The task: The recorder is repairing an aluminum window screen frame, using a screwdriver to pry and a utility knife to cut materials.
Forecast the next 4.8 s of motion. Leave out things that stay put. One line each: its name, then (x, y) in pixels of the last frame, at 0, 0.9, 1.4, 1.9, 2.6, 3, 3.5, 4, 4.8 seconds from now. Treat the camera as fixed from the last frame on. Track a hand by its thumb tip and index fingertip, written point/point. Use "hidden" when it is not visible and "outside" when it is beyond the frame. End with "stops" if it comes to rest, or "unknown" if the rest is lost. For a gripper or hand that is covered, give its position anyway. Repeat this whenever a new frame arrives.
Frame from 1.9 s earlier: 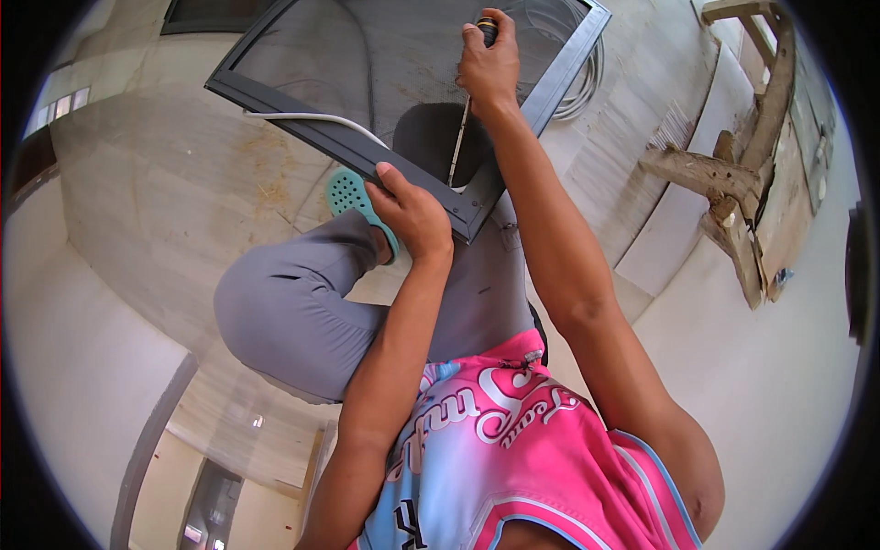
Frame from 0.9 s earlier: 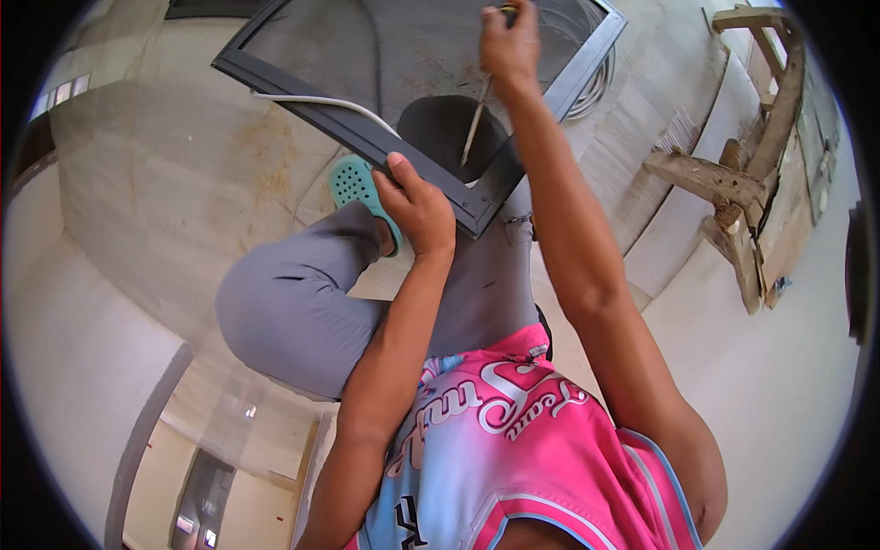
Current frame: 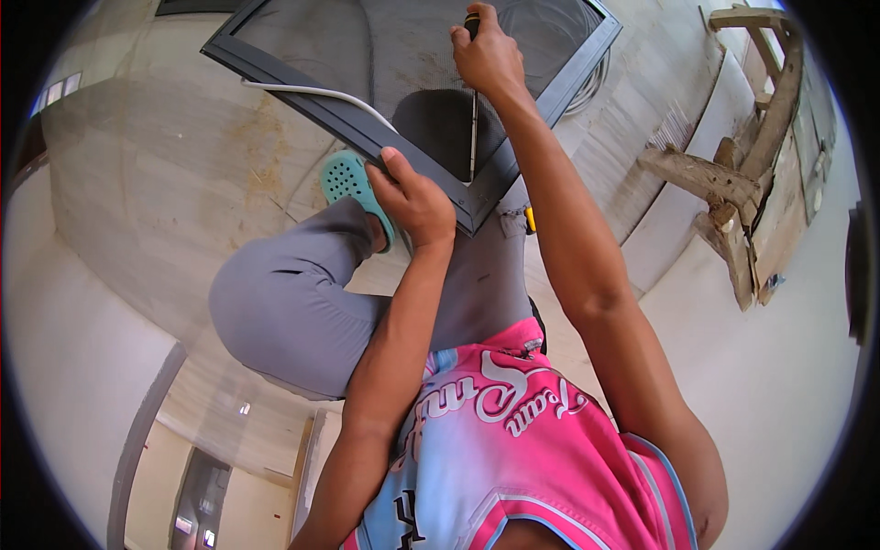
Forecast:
dark gray aluminum window screen frame: (413, 41) (424, 47) (420, 48) (427, 56) (456, 75) (478, 67) (497, 49) (487, 40) (492, 48)
screwdriver with black and yellow handle: (476, 96) (484, 104) (471, 113) (523, 150) (573, 191) stops
light gray rubber spline strip: (327, 92) (327, 92) (327, 92) (327, 92) (327, 92) (469, 176) (486, 169) (404, 164) (407, 170)
left hand: (384, 150)/(399, 158) (393, 149)/(408, 158) (387, 150)/(404, 159) (393, 161)/(408, 168) (497, 244)/(494, 262) (452, 187)/(444, 165) (443, 157)/(449, 151) (470, 187)/(485, 168) (470, 188)/(491, 172)
right hand: (462, 27)/(480, 9) (484, 29)/(504, 13) (460, 43)/(482, 20) outside (603, 132)/(580, 124) (604, 116)/(628, 97) (489, 217)/(516, 179) (481, 203)/(510, 173) (483, 222)/(514, 186)

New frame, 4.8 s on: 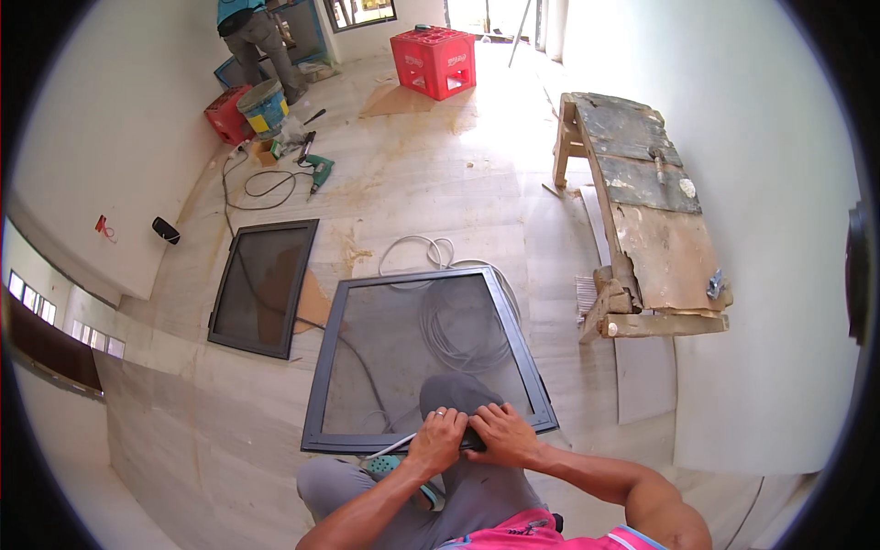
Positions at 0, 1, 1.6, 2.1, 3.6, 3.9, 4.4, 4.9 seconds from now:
light gray rubber spline strip: (404, 441) (343, 424) (385, 418) (380, 411) (349, 417) (338, 405) stops
left hand: (455, 441)/(459, 424) (214, 454)/(206, 439) (468, 456)/(463, 429) (463, 432)/(464, 421) (436, 450)/(429, 433) (426, 442)/(415, 428) (432, 445)/(416, 432) (422, 446)/(406, 433)
right hand: (469, 456)/(476, 425) (497, 433)/(494, 405) (481, 451)/(481, 423) (476, 449)/(479, 423) (468, 453)/(468, 426) (470, 451)/(472, 424) (474, 451)/(477, 424) (477, 450)/(479, 424)

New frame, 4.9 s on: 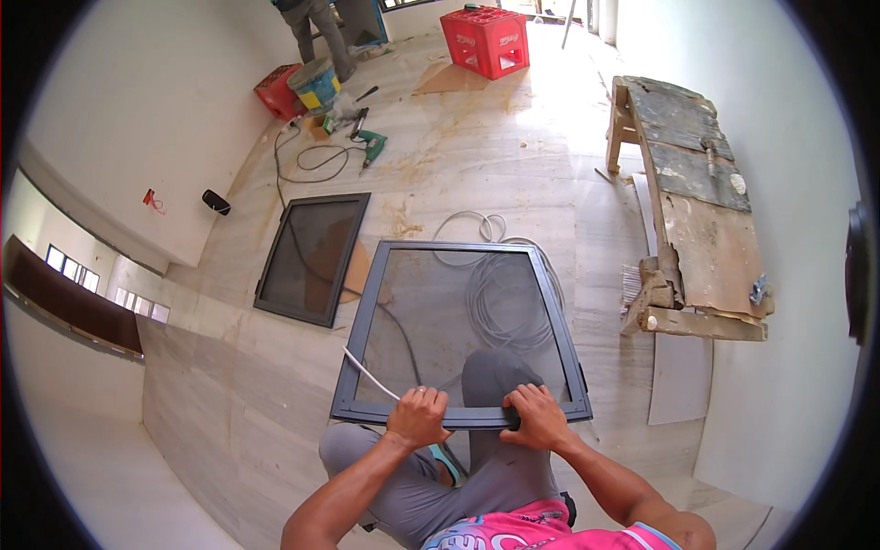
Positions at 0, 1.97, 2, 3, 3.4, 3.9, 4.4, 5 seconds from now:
dark gray aluminum window screen frame: (459, 327) (459, 314) (459, 313) (473, 330) (463, 324) (463, 327) (451, 327) (438, 353)
light gray rubber spline strip: (369, 374) (348, 354) (348, 352) (374, 365) (363, 361) (363, 361) (373, 391) (403, 416)
left hand: (451, 422)/(437, 408) (409, 418)/(387, 395) (408, 415)/(385, 393) (388, 415)/(394, 393) (474, 421)/(482, 400) (351, 352)/(336, 355) (354, 367)/(364, 380) (410, 441)/(404, 436)
right hand: (504, 433)/(510, 406) (507, 429)/(513, 405) (507, 429)/(513, 404) (499, 424)/(519, 399) (493, 427)/(513, 401) (533, 395)/(550, 373) (625, 333)/(597, 327) (543, 346)/(556, 329)

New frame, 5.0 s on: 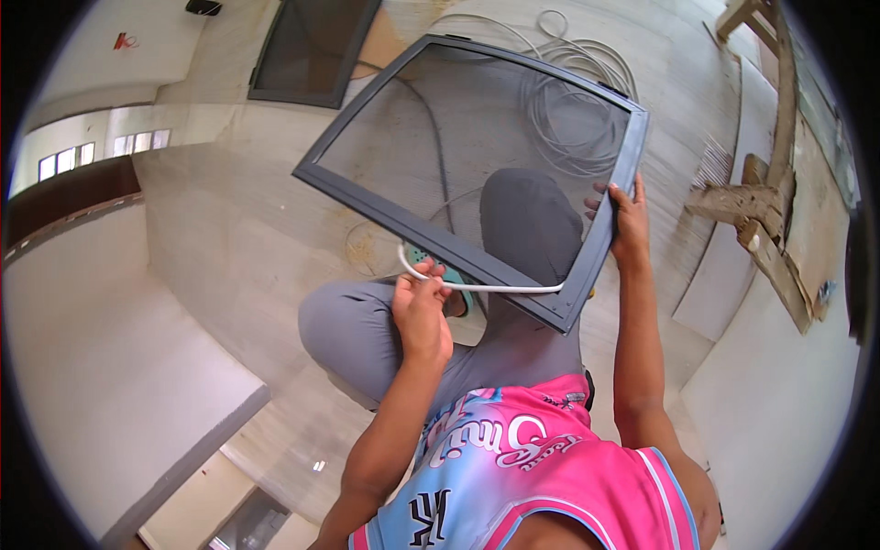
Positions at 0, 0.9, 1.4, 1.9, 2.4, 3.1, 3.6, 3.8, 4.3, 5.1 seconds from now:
dark gray aluminum window screen frame: (481, 158) (504, 155) (522, 145) (518, 143) (524, 143) (511, 143) (514, 145) (516, 139) (517, 120) (505, 135)
light gray rubber spline strip: (440, 283) (493, 182) (491, 167) (513, 164) (513, 176) (499, 164) (509, 174) (510, 166) (493, 143) (497, 118)
left hand: (432, 275)/(425, 267) (503, 282)/(516, 253) (539, 231)/(543, 229) (547, 238)/(550, 239) (541, 296)/(557, 261) (540, 275)/(557, 254) (539, 278)/(549, 264) (537, 273)/(548, 261) (548, 277)/(548, 261) (535, 263)/(545, 243)
right hand: (611, 185)/(627, 170) (619, 187)/(640, 162) (604, 243)/(616, 220) (611, 241)/(613, 227) (605, 241)/(612, 226) (601, 239)/(605, 227) (600, 241)/(605, 231) (598, 238)/(605, 226) (577, 237)/(592, 227) (607, 243)/(608, 231)

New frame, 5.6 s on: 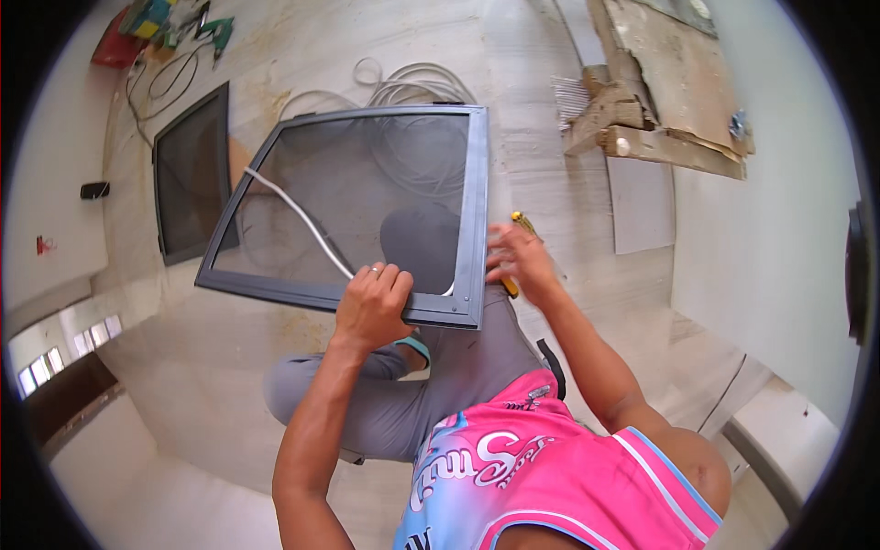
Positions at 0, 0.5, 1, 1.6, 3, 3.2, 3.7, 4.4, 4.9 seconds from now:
dark gray aluminum window screen frame: (362, 203) (366, 207) (328, 231) (346, 226) (347, 223) (348, 224) (343, 223) (340, 229) (347, 226)
screwdriver with black and yellow handle: (529, 231) (540, 218) (379, 228) (386, 232) (392, 230) (394, 235) (395, 227) (399, 239) (399, 244)
light gray rubber spline strip: (307, 220) (279, 258) (265, 291) stops
left hand: (406, 310)/(405, 292) (420, 320)/(394, 299) (372, 312)/(369, 313) (365, 318)/(373, 316) (364, 304)/(370, 302) stops
right hand: (500, 230)/(492, 226) (544, 185)/(554, 161) (359, 170)/(367, 136) (364, 180)/(372, 148) (378, 179)/(390, 147) (379, 185)/(389, 153) (380, 178)/(393, 151) (380, 197)/(382, 164) (381, 206)/(385, 172)

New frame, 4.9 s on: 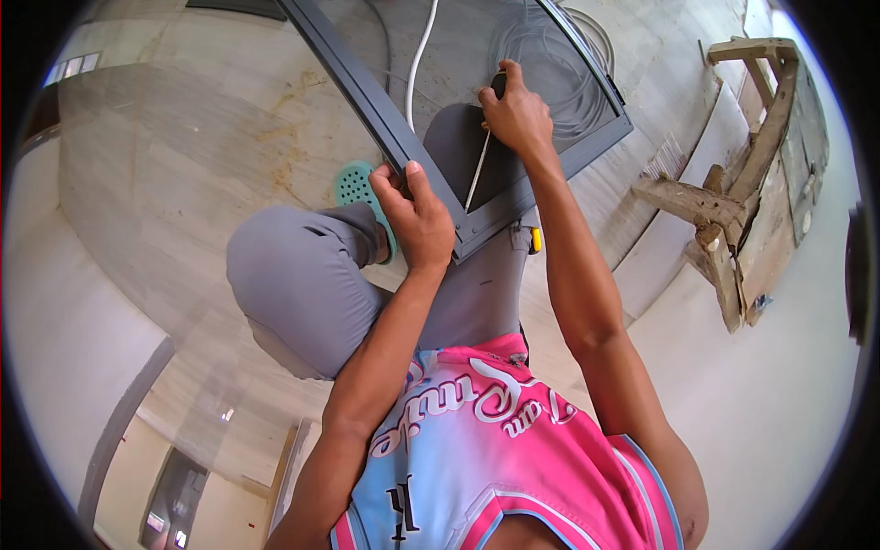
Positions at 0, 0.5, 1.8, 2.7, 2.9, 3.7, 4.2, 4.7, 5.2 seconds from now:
screwdriver with black and yellow handle: (487, 137) (487, 136) hidden (539, 252) stops
light gray rubber spline strip: (415, 62) (415, 62) (415, 62) (460, 55) (457, 53) (425, 33) (409, 22) stops
left hand: (410, 162)/(408, 165) (411, 159)/(406, 161) (370, 39)/(323, 24) (480, 222)/(508, 184) (466, 223)/(489, 198) (459, 198)/(465, 172) (452, 181)/(448, 155) (456, 187)/(439, 146) (446, 172)/(438, 141)
right hand: (484, 89)/(507, 65) (483, 89)/(504, 64) (593, 178)/(583, 161) (592, 140)/(593, 133) (571, 150)/(577, 142) (560, 140)/(573, 132) (572, 134)/(587, 127) (574, 134)/(590, 128) (584, 137)/(606, 133)

